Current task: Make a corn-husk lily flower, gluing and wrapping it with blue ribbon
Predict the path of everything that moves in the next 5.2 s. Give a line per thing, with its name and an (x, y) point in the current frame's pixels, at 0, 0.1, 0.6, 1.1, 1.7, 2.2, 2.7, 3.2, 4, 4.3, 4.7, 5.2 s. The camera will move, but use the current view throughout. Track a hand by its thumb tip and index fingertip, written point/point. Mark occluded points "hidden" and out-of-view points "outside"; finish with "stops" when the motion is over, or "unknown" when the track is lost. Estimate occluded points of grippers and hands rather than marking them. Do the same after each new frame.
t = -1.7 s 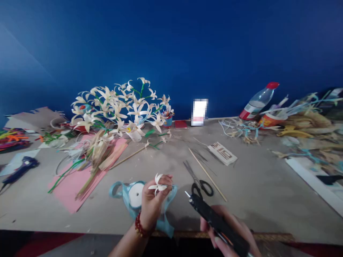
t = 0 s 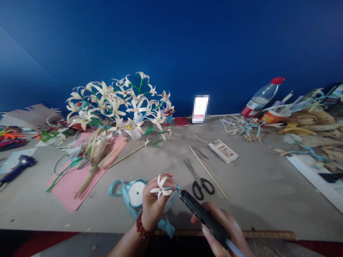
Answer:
white corn-husk lily flower: (161, 188) (161, 188) (161, 189) (161, 188) (160, 187) (160, 187) (159, 185) (161, 187) (165, 193) (164, 199) (168, 208) (169, 216)
black hot glue gun: (205, 217) (205, 217) (205, 217) (207, 216) (207, 216) (207, 215) (232, 180) (240, 174) (248, 179) stops
light blue ribbon with spool: (145, 200) (145, 200) (145, 200) (145, 200) (144, 201) (144, 200) (144, 200) (143, 204) (143, 210) (141, 214) stops
left hand: (172, 187)/(175, 190) (172, 187)/(175, 190) (172, 187)/(175, 191) (172, 187)/(175, 192) (171, 186)/(174, 191) (172, 186)/(174, 189) (170, 187)/(170, 187) (173, 188)/(174, 190) (180, 194)/(181, 196) (180, 201)/(183, 206) (184, 210)/(188, 216) (186, 217)/(191, 221)
right hand: (206, 224)/(198, 218) (206, 223)/(198, 219) (205, 223)/(199, 220) (207, 224)/(201, 219) (209, 225)/(202, 219) (208, 222)/(202, 214) (237, 190)/(233, 178) (242, 178)/(241, 167) (193, 212)/(183, 215) (203, 220)/(193, 220) (197, 209)/(197, 207) (196, 205)/(196, 205)

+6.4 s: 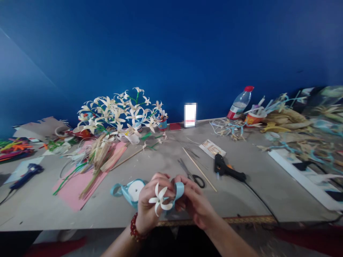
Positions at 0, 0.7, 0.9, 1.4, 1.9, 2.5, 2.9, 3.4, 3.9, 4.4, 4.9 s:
white corn-husk lily flower: (160, 200) (152, 182) (154, 179) (156, 179) (156, 180) (155, 185) (156, 187) (156, 187) (157, 188) (158, 191) (159, 191)
left hand: (172, 201)/(176, 201) (163, 183)/(164, 184) (164, 181)/(164, 180) (165, 181)/(164, 180) (166, 181)/(166, 182) (165, 183)/(167, 185) (166, 184)/(168, 185) (166, 183)/(169, 183) (166, 184)/(169, 184) (167, 188)/(170, 187) (169, 188)/(172, 186)
right hand: (177, 184)/(177, 192) (188, 177)/(184, 170) (187, 180)/(182, 177) (170, 184)/(172, 190) (170, 185)/(172, 193) (171, 186)/(174, 194) (172, 186)/(176, 194) (175, 184)/(179, 195) (172, 184)/(177, 196) (176, 185)/(180, 196) (176, 185)/(176, 189)

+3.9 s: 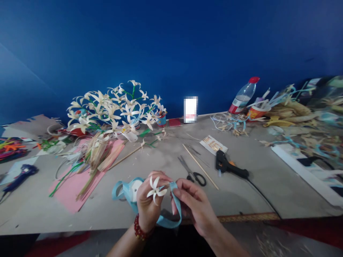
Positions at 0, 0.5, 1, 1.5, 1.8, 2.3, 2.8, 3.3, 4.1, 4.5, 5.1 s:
white corn-husk lily flower: (156, 191) (157, 194) (159, 194) (161, 197) (161, 197) (163, 200) (165, 198) (164, 197) (162, 199) (162, 203) (170, 173)
light blue ribbon with spool: (135, 192) (135, 193) (137, 192) (137, 191) (137, 190) (138, 191) (140, 191) (139, 192) (137, 193) (137, 193) (138, 201)
left hand: (166, 186)/(169, 186) (167, 191)/(170, 189) (169, 191)/(172, 188) (171, 192)/(174, 191) (173, 193)/(175, 190) (176, 195)/(177, 192) (175, 194)/(176, 188) (175, 194)/(174, 183) (169, 189)/(170, 181) (174, 184)/(173, 180) (158, 162)/(157, 164)
right hand: (173, 187)/(178, 199) (176, 188)/(181, 199) (176, 187)/(177, 191) (175, 188)/(178, 192) (176, 188)/(179, 193) (179, 187)/(181, 193) (179, 186)/(182, 193) (179, 189)/(181, 193) (176, 191)/(179, 194) (175, 193)/(178, 198) (181, 170)/(185, 176)

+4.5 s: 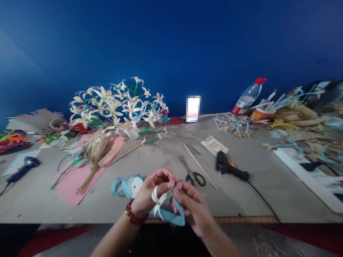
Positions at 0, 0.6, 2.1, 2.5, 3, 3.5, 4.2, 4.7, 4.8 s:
white corn-husk lily flower: (161, 201) (170, 171) (178, 157) (178, 159) (172, 163) (160, 162) (161, 158) stops
light blue ribbon with spool: (137, 189) (137, 197) (137, 193) (138, 193) (132, 188) (136, 185) stops
left hand: (174, 182)/(173, 179) (158, 160)/(157, 162) (156, 150)/(158, 159) (164, 159)/(165, 152) (172, 167)/(174, 157) (167, 163)/(168, 162) stops
right hand: (174, 191)/(177, 197) (181, 169)/(185, 175) (182, 154)/(185, 160) (183, 155)/(186, 161) (180, 158)/(182, 163) (175, 166)/(175, 170) (174, 164)/(173, 167) (175, 162)/(175, 168) (175, 162)/(175, 167)

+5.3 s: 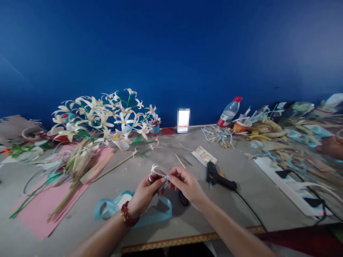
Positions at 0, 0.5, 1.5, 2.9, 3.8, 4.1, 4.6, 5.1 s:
white corn-husk lily flower: (158, 172) (157, 169) (159, 172) (163, 176) (164, 175) (164, 175) (162, 173) (170, 172)
black-handled scissors: (183, 196) (182, 188) (181, 202) hidden (176, 199) (174, 199) (172, 198) (182, 193)
left hand: (166, 178)/(168, 179) (165, 175)/(161, 179) (167, 180)/(164, 182) (170, 185)/(166, 188) (169, 183)/(166, 188) (169, 184)/(167, 188) (169, 184)/(167, 188) (167, 184)/(164, 190)
right hand: (166, 174)/(169, 179) (189, 199)/(190, 193) (182, 212)/(189, 207) unknown

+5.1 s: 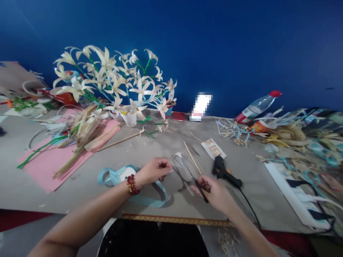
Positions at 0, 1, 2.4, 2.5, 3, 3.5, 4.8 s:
white corn-husk lily flower: (179, 158) (184, 158) (170, 155) (171, 154) (169, 152) (173, 141) hidden
light blue ribbon with spool: (128, 176) (125, 178) (126, 177) (126, 177) (126, 177) (126, 177) (122, 173)
black-handled scissors: (195, 183) (194, 202) stops
left hand: (175, 169)/(170, 174) (169, 160)/(168, 165) (170, 158)/(168, 158) (171, 159)/(169, 159) (171, 159)/(167, 158) (170, 156)/(168, 155) (112, 180)/(131, 167)
right hand: (190, 186)/(201, 189) (189, 169)/(188, 165) (171, 161)/(172, 165) (172, 161)/(174, 166) (170, 164)/(171, 169) (177, 151)/(175, 156) (187, 180)/(175, 173)

